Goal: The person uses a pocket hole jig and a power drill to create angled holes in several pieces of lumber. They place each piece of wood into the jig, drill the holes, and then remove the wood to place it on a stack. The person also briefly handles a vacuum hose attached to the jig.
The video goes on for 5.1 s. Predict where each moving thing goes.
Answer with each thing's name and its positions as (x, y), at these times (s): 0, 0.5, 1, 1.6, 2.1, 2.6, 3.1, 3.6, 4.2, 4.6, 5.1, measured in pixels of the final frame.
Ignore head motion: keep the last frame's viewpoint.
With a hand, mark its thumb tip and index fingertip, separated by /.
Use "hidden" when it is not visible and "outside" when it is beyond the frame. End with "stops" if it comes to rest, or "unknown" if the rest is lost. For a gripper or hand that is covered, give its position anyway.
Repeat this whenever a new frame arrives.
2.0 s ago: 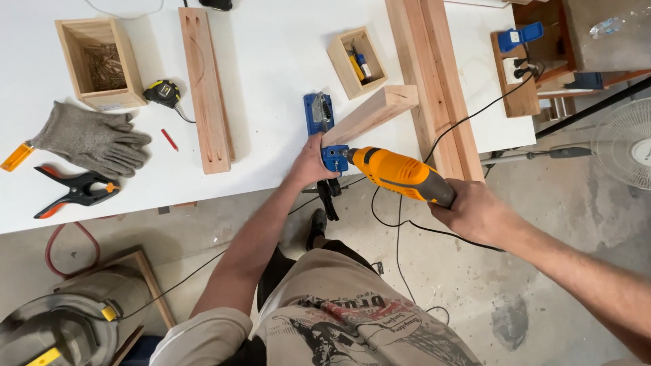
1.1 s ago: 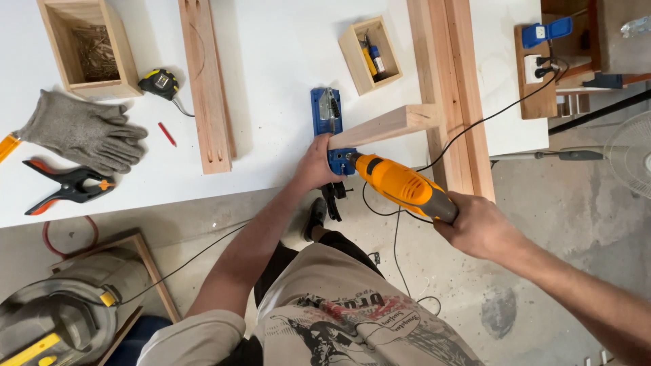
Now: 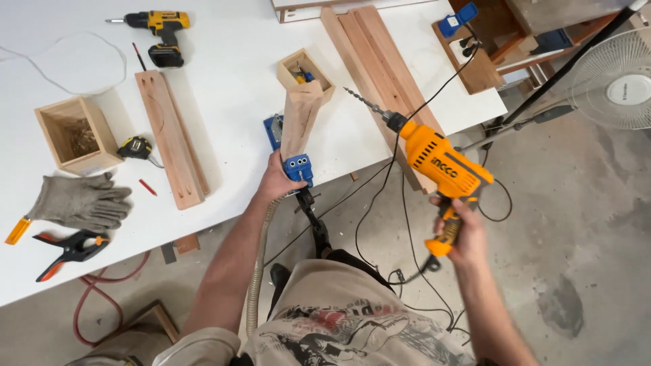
orange corded power drill: (439, 165) (363, 112) (355, 103) stops
short wooden board: (300, 120) (274, 135) (273, 143) (283, 133) (198, 120) (217, 218) (210, 235) (193, 226) (179, 213) (178, 198) (237, 78)
left hand: (309, 188)/(283, 152) (303, 188)/(276, 155) (309, 185)/(278, 155) (301, 146)/(289, 142) (247, 134)/(234, 125) (225, 234)/(246, 242) (243, 241)/(211, 229) (237, 230)/(211, 221) (237, 197)/(206, 195) (230, 184)/(205, 183) (291, 97)/(250, 82)
right hand: (453, 202)/(447, 196) (366, 131)/(357, 130) (356, 119)/(344, 126) (273, 140)/(273, 132) (312, 85)/(285, 98) (220, 220)/(229, 210) (238, 232)/(202, 236) (310, 149)/(315, 152) (307, 152)/(320, 154) (246, 166)/(246, 163) (286, 130)/(278, 116)

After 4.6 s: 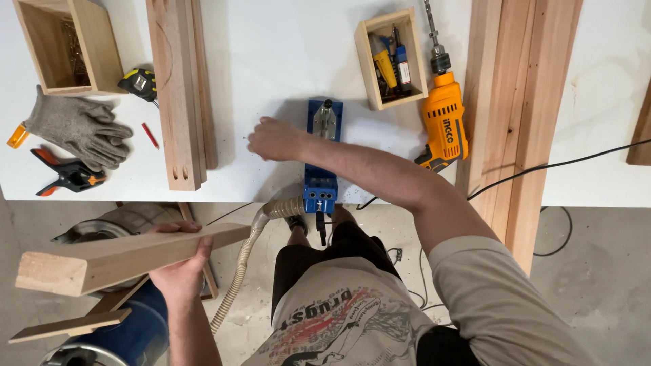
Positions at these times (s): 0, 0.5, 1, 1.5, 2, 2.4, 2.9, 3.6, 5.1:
short wooden board: (132, 256) (247, 115) (338, 161) (333, 148) (331, 145) (332, 146) (335, 150) (337, 148) (330, 154)
workbench drawer: hidden hidden (169, 230) (169, 230) (169, 230) (169, 230) (180, 211) (192, 196) hidden
left hand: (208, 236)/(176, 229) (316, 175)/(262, 135) (333, 206)/(321, 182) (311, 204)/(314, 169) (311, 198)/(311, 164) (311, 203)/(311, 169) (236, 205)/(232, 207) (243, 171)/(233, 159) (317, 209)/(315, 175)
right hand: (263, 155)/(264, 152) (301, 192)/(298, 166) (328, 190)/(333, 168) (317, 203)/(332, 165) (315, 204)/(331, 163) (315, 201)/(330, 164) (318, 204)/(332, 169) (320, 196)/(331, 166) (327, 130)/(346, 91)

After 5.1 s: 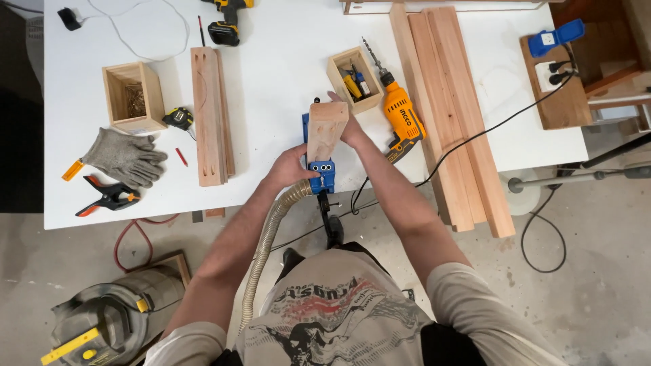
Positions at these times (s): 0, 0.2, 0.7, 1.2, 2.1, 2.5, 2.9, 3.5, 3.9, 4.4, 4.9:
orange corded power drill: (403, 114) (403, 114) (403, 114) (403, 112) (441, 262) (373, 241) (343, 217) (333, 204) (336, 202) (333, 196) (333, 190)
short wooden board: (325, 130) (325, 129) (323, 131) (314, 137) (337, 125) (343, 125) (347, 121) (350, 121) (351, 122) (355, 132) (362, 141)
left hand: (322, 178)/(316, 153) (320, 176)/(313, 150) (321, 177)/(313, 150) (333, 193)/(312, 153) (323, 195)/(310, 149) (324, 196)/(313, 151) (326, 196)/(314, 153) stops
right hand: (320, 121)/(329, 94) (323, 104)/(316, 100) (333, 132)/(333, 116) (404, 130)/(392, 135) (461, 315)/(470, 328) (404, 285)/(424, 292) (380, 260)/(396, 270) (373, 246)/(387, 250) (374, 240)/(390, 255) (365, 236)/(386, 244) (359, 231)/(375, 231)

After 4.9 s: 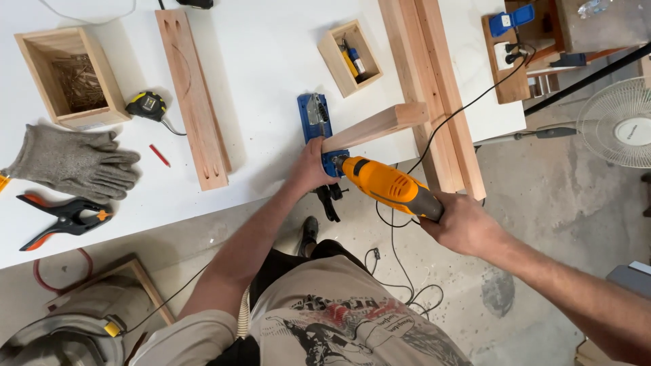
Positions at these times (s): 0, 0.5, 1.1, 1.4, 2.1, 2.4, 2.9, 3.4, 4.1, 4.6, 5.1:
orange corded power drill: (392, 188) (387, 186) (435, 205) (437, 206) (426, 193) (412, 186) (407, 187) (399, 184) (419, 191) (508, 218) (411, 108)
short wooden board: (373, 126) (370, 118) (363, 110) (361, 109) (364, 106) (364, 110) (369, 122) (375, 128) (366, 112) (353, 112) (317, 116)
right hand: (417, 224)/(431, 223) (417, 219)/(434, 221) (471, 253)/(480, 255) (471, 252)/(476, 249) (452, 236)/(461, 237) (447, 225)/(457, 229) (437, 225)/(448, 223) (430, 218)/(444, 215) (457, 228)/(462, 222) (515, 261)/(516, 255) (413, 131)/(405, 126)

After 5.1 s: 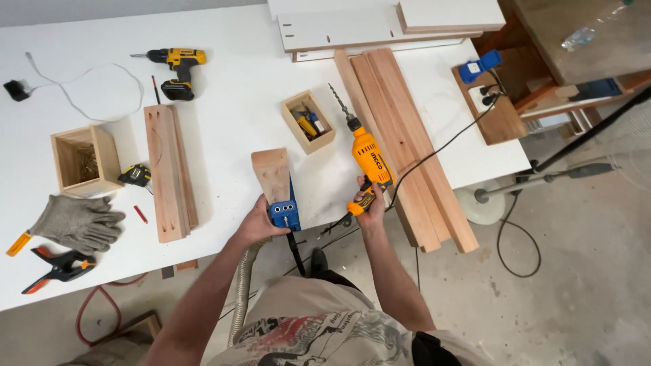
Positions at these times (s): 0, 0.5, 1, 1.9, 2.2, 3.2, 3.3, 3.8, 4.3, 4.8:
orange corded power drill: (371, 160) (355, 140) stops
short wooden board: (273, 175) (264, 190) (271, 190) (199, 157) (191, 231) (190, 265) (198, 268) (209, 258) (207, 278) (167, 173)
ribbed vacuum hose: (242, 290) (242, 301) (230, 310) stops
left hand: (293, 236)/(273, 195) (270, 231)/(262, 231) (284, 201)/(270, 181) (250, 182)/(238, 168) (200, 238)/(201, 231) (211, 295)/(186, 294) (213, 299)/(187, 295) (214, 314)/(171, 289) (220, 309)/(183, 283) (179, 174)/(154, 171)
right hand: (372, 182)/(367, 177) (359, 159)/(352, 158) (347, 171)/(358, 188) (287, 131)/(284, 146) (265, 235)/(262, 198) (183, 274)/(171, 254) (166, 324)/(162, 312) (190, 258)/(186, 235) (208, 242)/(207, 231) (272, 275)/(281, 281)

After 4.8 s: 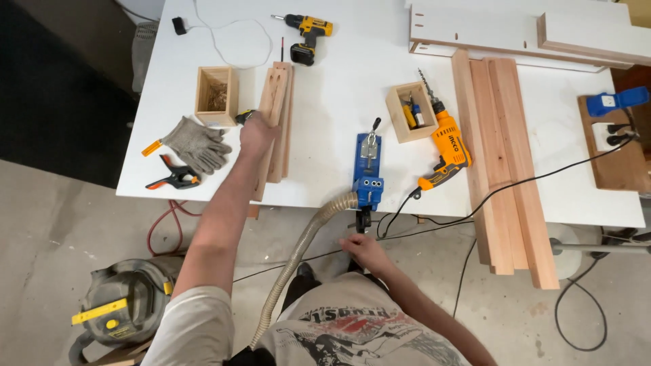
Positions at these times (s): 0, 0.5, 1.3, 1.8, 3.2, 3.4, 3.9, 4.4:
short wooden board: (267, 127) (271, 118) (274, 102) stops
left hand: (280, 129)/(260, 121) (274, 137)/(256, 143) (235, 143)/(239, 146) (282, 191)/(260, 171) (351, 183)/(357, 166) (331, 212)/(340, 204) (291, 213)/(298, 219) (304, 230)/(298, 204)
right hand: (340, 242)/(346, 250) (307, 209)/(309, 203) (279, 151)/(285, 158) (320, 239)/(316, 251) (381, 254)/(381, 258) (380, 253)/(381, 257) (294, 276)/(282, 230) (331, 248)/(335, 249)

